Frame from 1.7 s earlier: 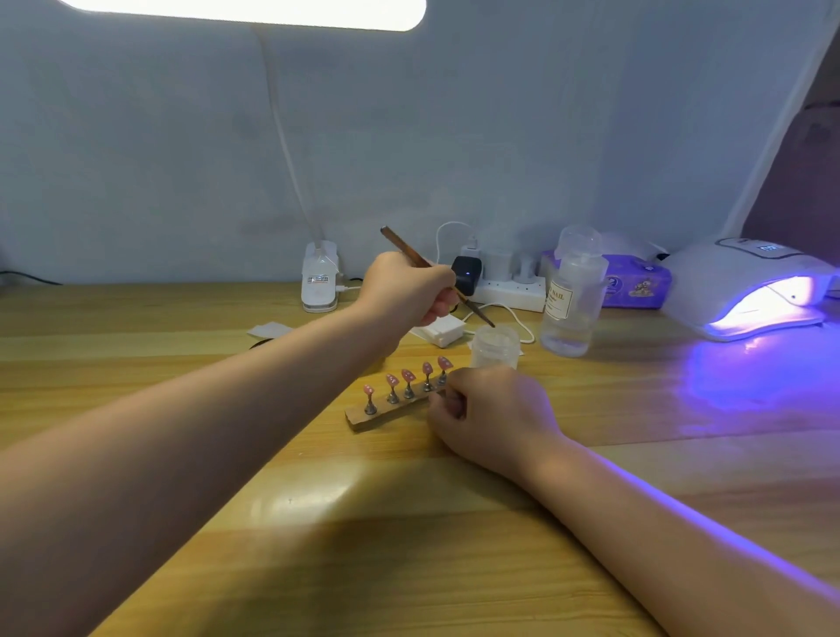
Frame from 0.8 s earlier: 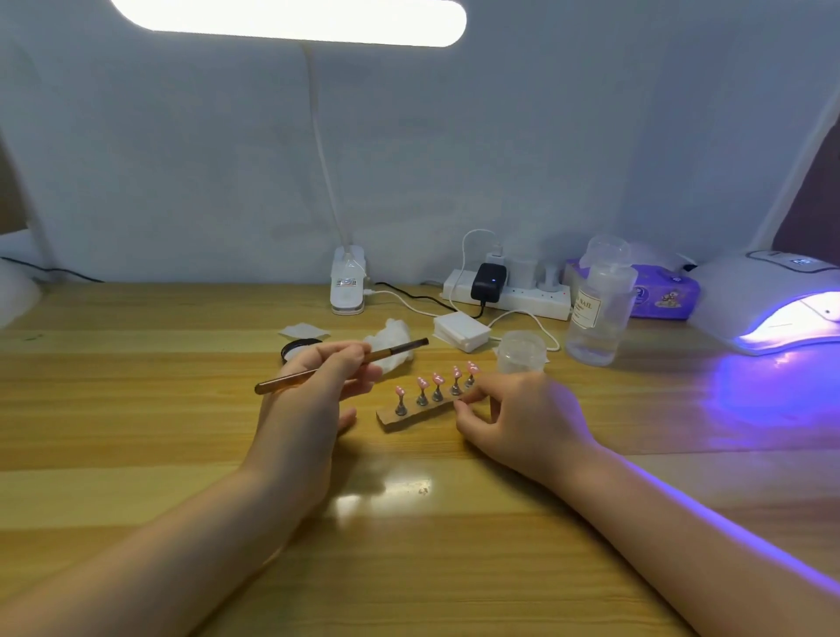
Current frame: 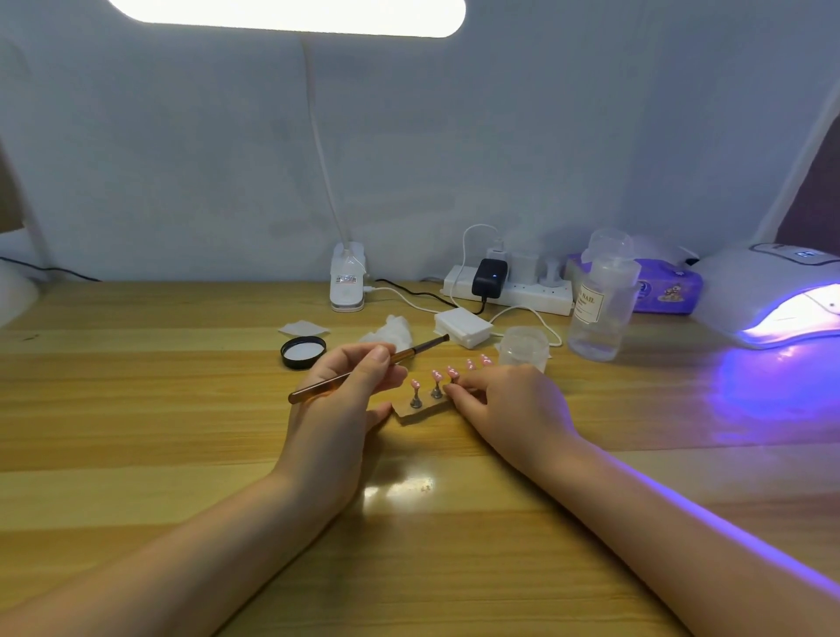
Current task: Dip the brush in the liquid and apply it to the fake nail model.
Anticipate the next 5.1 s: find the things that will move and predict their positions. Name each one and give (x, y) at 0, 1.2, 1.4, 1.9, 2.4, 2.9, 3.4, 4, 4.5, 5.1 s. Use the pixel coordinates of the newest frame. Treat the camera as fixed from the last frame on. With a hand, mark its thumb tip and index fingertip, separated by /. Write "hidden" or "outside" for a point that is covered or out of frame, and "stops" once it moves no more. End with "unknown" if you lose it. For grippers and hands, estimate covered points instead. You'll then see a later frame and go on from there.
brown-handled nail brush: (370, 368) (379, 415) (375, 408) (382, 404) (391, 406) (389, 413) (383, 410) (386, 401) (388, 406) (395, 414)
left hand: (389, 351)/(399, 343) (405, 400)/(419, 393) (399, 392)/(411, 382) (407, 392)/(421, 378) (420, 396)/(431, 379) (415, 400)/(430, 387) (409, 396)/(426, 385) (415, 394)/(423, 366) (411, 393)/(427, 374) (420, 404)/(435, 386)
right hand: (446, 377)/(447, 381) (457, 378)/(450, 364) (459, 377)/(452, 365) stops

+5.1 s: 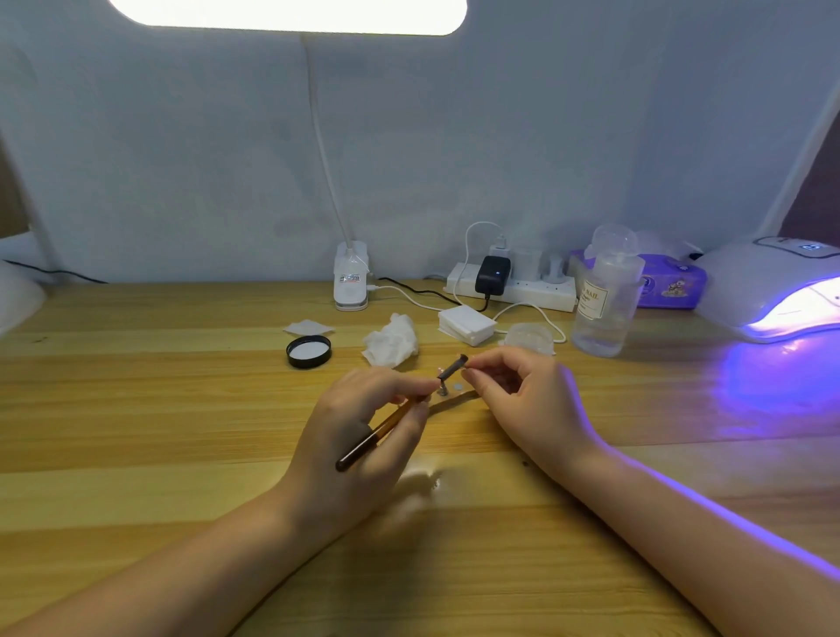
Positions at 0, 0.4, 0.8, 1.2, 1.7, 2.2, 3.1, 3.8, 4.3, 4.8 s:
brown-handled nail brush: (402, 411) (399, 406) (392, 398) (388, 405) (389, 403) (378, 393) (386, 396) (396, 415) stops
left hand: (427, 401)/(441, 383) (423, 397)/(438, 374) (418, 388)/(430, 369) (410, 391)/(429, 385) (413, 389)/(429, 379) (399, 382)/(418, 366) (414, 388)/(424, 369) (419, 399)/(436, 393) stops

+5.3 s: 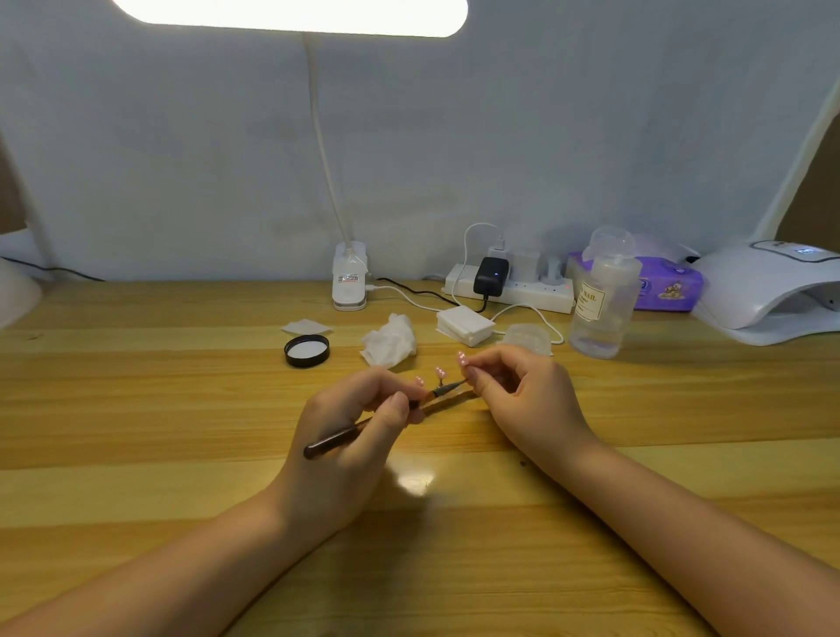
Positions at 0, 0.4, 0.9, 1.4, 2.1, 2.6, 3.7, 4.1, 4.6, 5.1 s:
brown-handled nail brush: (386, 416) (395, 405) (388, 395) (385, 400) (387, 393) (391, 393) (382, 400) (388, 405) (388, 407) (386, 399)
left hand: (406, 394)/(426, 391) (421, 391)/(435, 379) (406, 381)/(424, 369) (402, 380)/(422, 379) (402, 377)/(422, 370) (410, 382)/(429, 368) (396, 382)/(424, 377) (412, 387)/(428, 383) (408, 388)/(429, 384) (396, 379)/(424, 383)

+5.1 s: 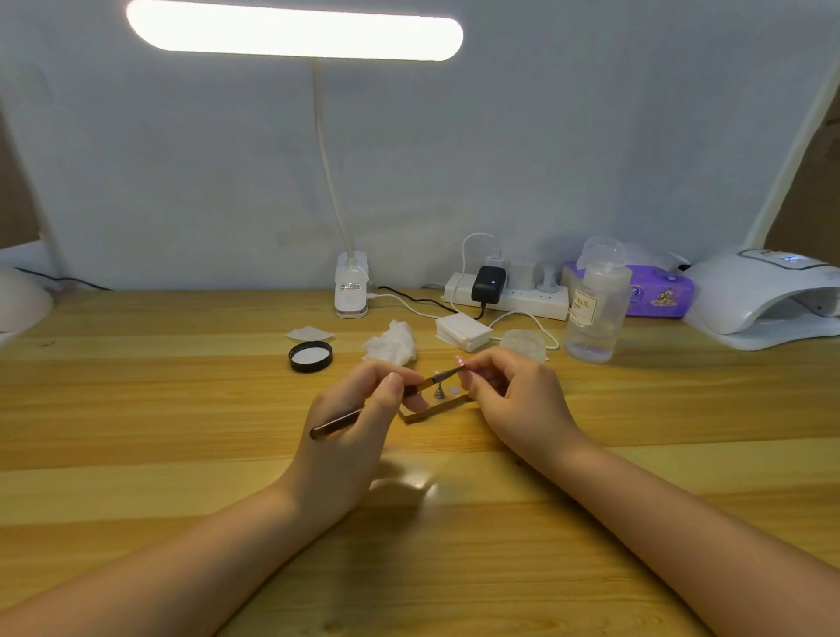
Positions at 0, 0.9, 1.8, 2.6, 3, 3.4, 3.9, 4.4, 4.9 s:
brown-handled nail brush: (387, 401) (389, 395) (384, 387) (391, 389) (387, 368) (458, 285) (516, 294) (500, 283) (471, 282)
left hand: (397, 381)/(424, 386) (405, 374)/(423, 371) (397, 369)/(417, 361) (410, 368)/(424, 358) (411, 363)/(418, 347) (479, 283)/(481, 295) (520, 302)/(513, 314) (508, 280)/(501, 302) (487, 272)/(487, 298)
right hand: (462, 373)/(454, 369) (461, 372)/(457, 367) (458, 370)/(455, 366) (451, 378)/(453, 373) (457, 382)/(465, 400) (452, 389)/(473, 416) (455, 388)/(462, 411) (453, 388)/(448, 394) (453, 388)/(448, 393)

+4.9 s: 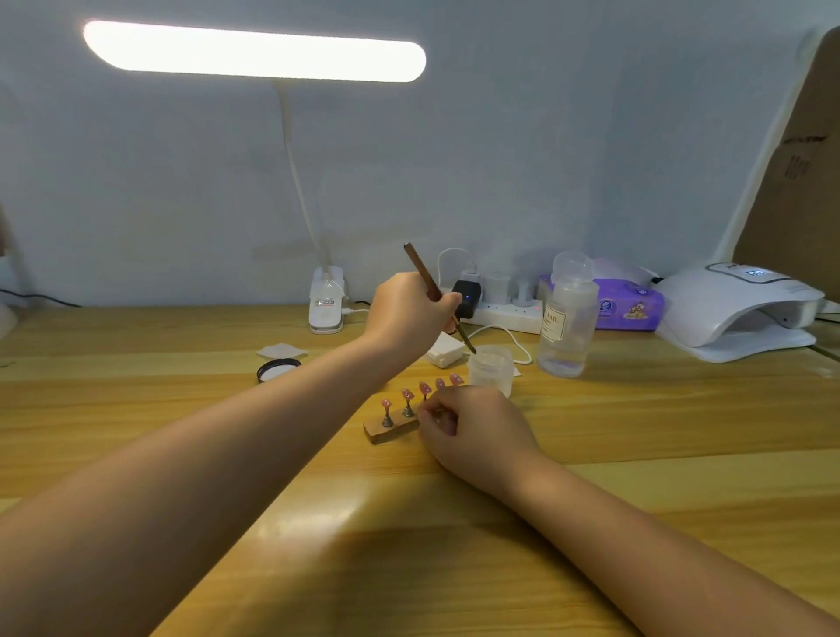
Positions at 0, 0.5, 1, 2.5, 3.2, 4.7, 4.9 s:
brown-handled nail brush: (440, 298) (344, 332) (318, 383) (344, 425) (349, 424) (351, 427) (358, 429)
pink fake nail on metal peg: (407, 402) (407, 402) (408, 402) (426, 386) stops
left hand: (455, 288)/(455, 315) (370, 319)/(375, 325) (340, 358)/(346, 362) (372, 403)/(382, 387) (377, 409)/(389, 393) (379, 410)/(391, 396) (385, 417)/(399, 399)
right hand: (421, 406)/(417, 411) (416, 409)/(415, 416) (412, 408)/(405, 400) (424, 394)/(420, 385) stops

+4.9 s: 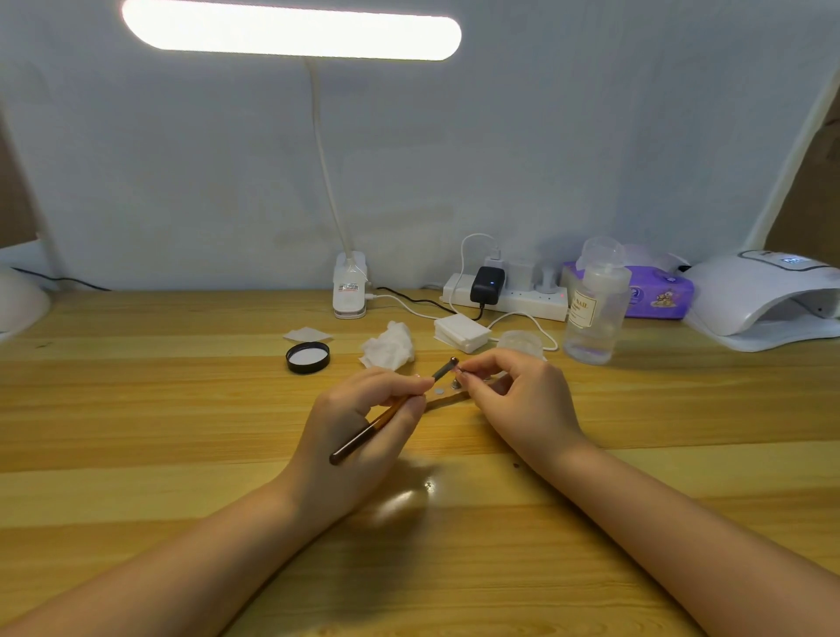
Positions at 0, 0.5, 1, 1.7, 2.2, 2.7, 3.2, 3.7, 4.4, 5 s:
brown-handled nail brush: (394, 410) (395, 410) (382, 405) (377, 402) (381, 407) stops
left hand: (421, 398)/(433, 381) (424, 401)/(433, 382) (410, 388)/(421, 380) stops

